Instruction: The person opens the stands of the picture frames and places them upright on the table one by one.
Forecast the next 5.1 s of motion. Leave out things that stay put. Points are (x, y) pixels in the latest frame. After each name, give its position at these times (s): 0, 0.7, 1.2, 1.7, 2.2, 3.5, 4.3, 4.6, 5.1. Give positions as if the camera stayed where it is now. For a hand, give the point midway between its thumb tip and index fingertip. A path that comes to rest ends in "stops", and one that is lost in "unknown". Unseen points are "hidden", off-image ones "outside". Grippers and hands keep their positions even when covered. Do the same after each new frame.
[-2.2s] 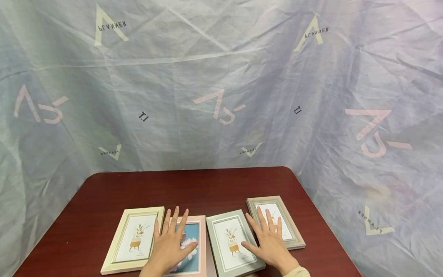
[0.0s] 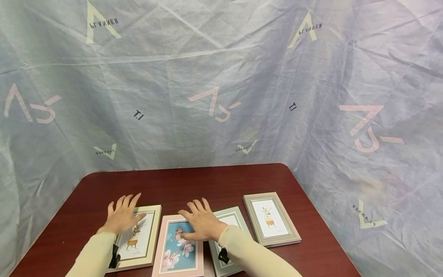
cream picture frame with plant print: (133, 235) (133, 235) (134, 235) (131, 234) (130, 234) (139, 213) (163, 211) stops
left hand: (143, 205) (143, 211) (143, 212) (141, 206) (137, 203) (142, 183) (169, 183) (171, 183) (173, 184)
right hand: (179, 225) (175, 228) (176, 228) (184, 221) (196, 213) (208, 202) (217, 201) unknown

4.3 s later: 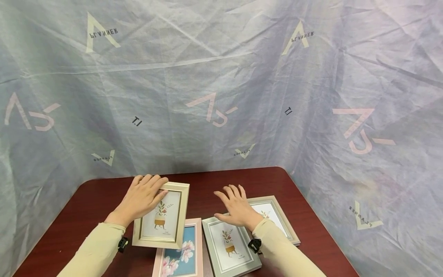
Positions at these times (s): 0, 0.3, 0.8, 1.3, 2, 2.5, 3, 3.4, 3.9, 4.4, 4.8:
cream picture frame with plant print: (162, 214) (163, 215) (162, 213) (177, 195) (189, 199) (192, 202) (193, 200) (197, 202) (201, 206) stops
left hand: (168, 187) (169, 186) (172, 187) (176, 185) (172, 195) (173, 202) (175, 200) (180, 202) (184, 206) stops

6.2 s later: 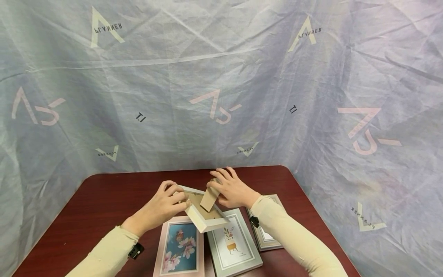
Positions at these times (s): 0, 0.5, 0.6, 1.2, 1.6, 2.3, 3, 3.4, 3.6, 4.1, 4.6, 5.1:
cream picture frame with plant print: (204, 208) (201, 207) (200, 207) (195, 205) (190, 201) (187, 198) (184, 200) (185, 199) (186, 199) (186, 197) (189, 186) (196, 183)
left hand: (189, 206) (186, 205) (186, 205) (181, 204) (180, 199) (181, 185) (182, 183) (183, 182) (184, 181) (184, 177) (189, 167) (196, 165)
right hand: (214, 192) (222, 188) (224, 188) (239, 188) (238, 189) (236, 192) (231, 196) (217, 198) (211, 199) (208, 197) (209, 186) (214, 183)

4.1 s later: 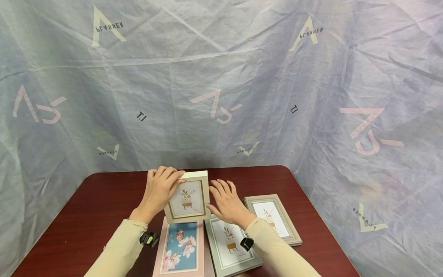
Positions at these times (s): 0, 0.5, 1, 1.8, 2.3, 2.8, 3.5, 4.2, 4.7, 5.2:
cream picture frame with plant print: (186, 197) (189, 186) (196, 183) stops
left hand: (185, 177) (190, 167) (197, 165) (200, 165) (200, 165) (200, 165) (197, 164) (185, 180) (184, 199) (185, 216)
right hand: (209, 197) (210, 186) (215, 183) (216, 185) (216, 184) (216, 184) (218, 186) (222, 194) (221, 203) (219, 213)

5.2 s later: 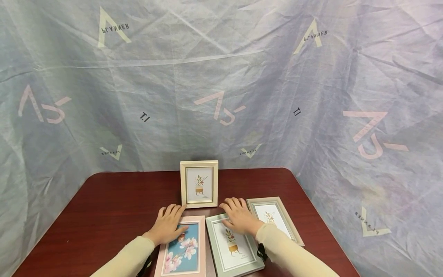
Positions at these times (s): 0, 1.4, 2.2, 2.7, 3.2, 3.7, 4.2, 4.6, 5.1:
pink picture frame with blue flower print: (182, 248) (180, 245) (177, 238) (179, 236) (184, 221) (192, 211) (193, 212) (194, 211) (196, 210)
left hand: (187, 216) (183, 219) (177, 207) (180, 204) (184, 193) (190, 187) (194, 189) (194, 195) (190, 195)
right hand: (221, 214) (218, 220) (225, 212) (226, 210) (230, 200) (234, 194) (234, 196) (233, 198) (234, 200)

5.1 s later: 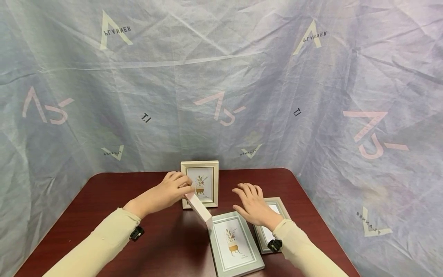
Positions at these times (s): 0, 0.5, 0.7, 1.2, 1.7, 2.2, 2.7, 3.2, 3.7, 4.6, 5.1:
pink picture frame with blue flower print: (196, 209) (198, 214) (198, 214) (201, 213) (203, 213) (206, 214) (207, 214) (205, 214) stops
left hand: (190, 195) (190, 196) (190, 196) (191, 199) (195, 199) (197, 200) (197, 200) (197, 203) stops
right hand: (234, 200) (236, 200) (236, 200) (229, 202) (217, 202) (211, 201) (212, 199) (219, 195) (220, 196) (224, 196) (238, 197)

